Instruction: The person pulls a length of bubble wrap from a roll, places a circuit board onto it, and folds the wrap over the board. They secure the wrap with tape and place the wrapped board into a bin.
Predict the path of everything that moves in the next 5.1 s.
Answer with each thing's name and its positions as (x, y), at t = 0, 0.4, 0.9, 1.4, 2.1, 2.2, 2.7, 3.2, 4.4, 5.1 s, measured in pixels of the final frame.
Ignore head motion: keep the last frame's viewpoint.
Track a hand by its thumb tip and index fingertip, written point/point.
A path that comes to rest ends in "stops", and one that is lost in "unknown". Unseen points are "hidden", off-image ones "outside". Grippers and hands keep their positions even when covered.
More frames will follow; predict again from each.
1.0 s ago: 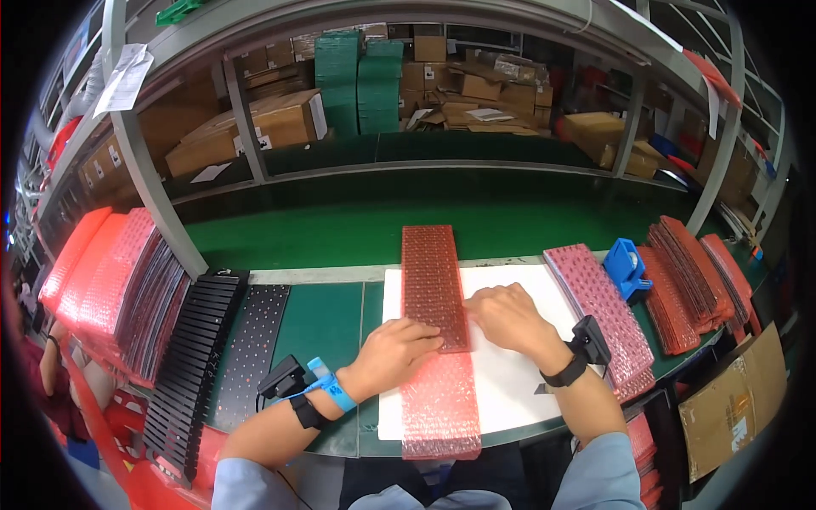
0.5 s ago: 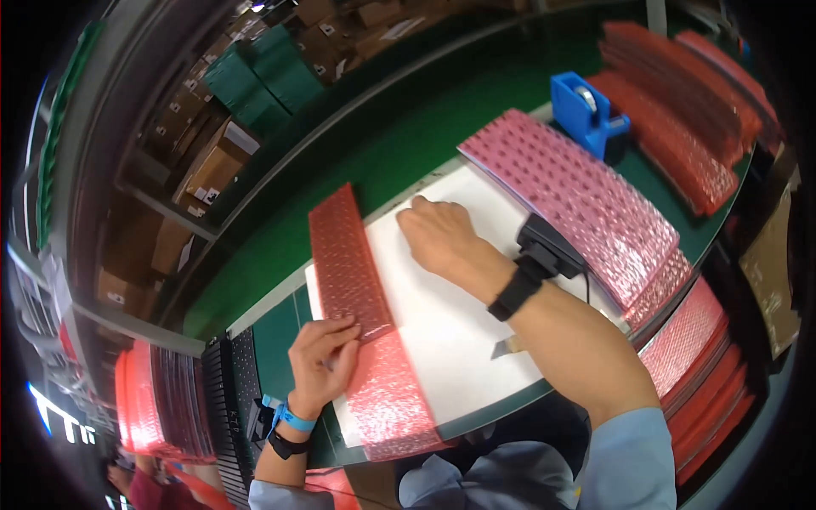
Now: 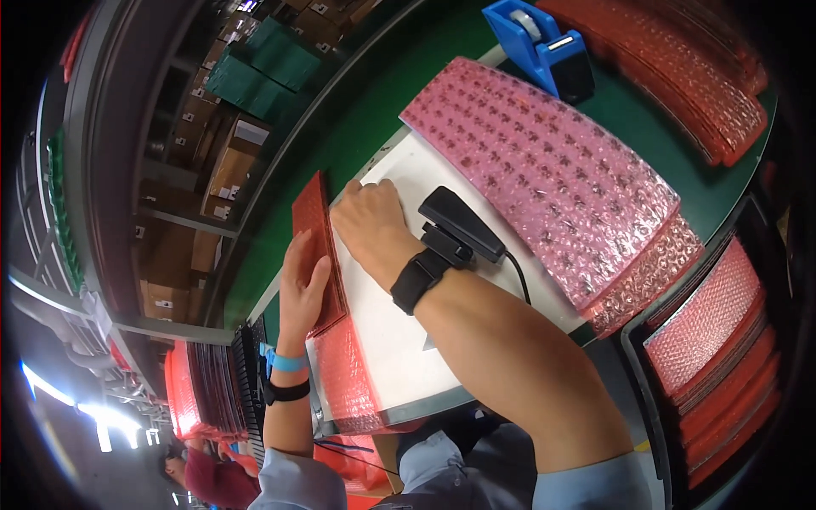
left hand: (319, 258)/(309, 235) (329, 260)/(317, 235) (317, 253)/(316, 234) (320, 277)/(319, 255) (338, 291)/(333, 264) (342, 298)/(333, 265) (354, 312)/(336, 263) (355, 313)/(337, 262) unknown
right hand: (360, 223)/(360, 219) (359, 222)/(358, 220) (368, 217)/(366, 215) (355, 252)/(349, 231) (358, 305)/(343, 269) (360, 303)/(343, 270) (364, 304)/(343, 269) stops

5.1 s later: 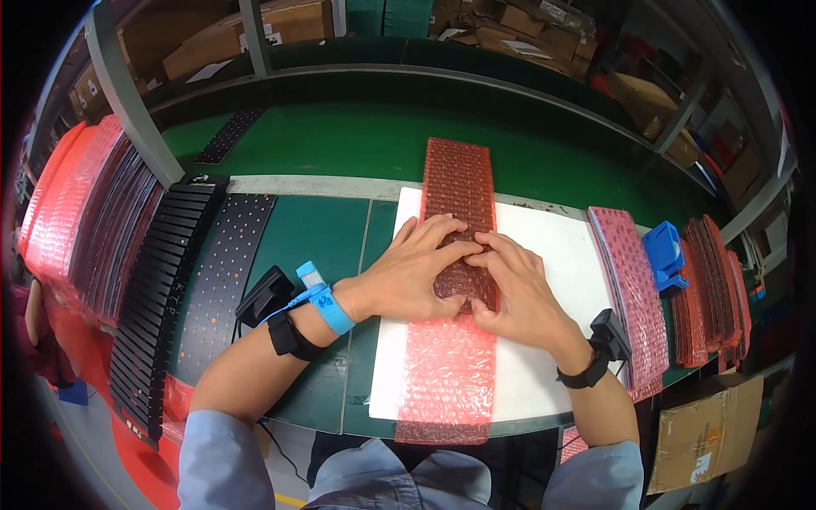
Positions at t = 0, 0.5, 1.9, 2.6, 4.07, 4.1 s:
black perforated circuit board: (229, 135) (229, 135) (229, 135) (229, 135) (372, 111) (376, 105)

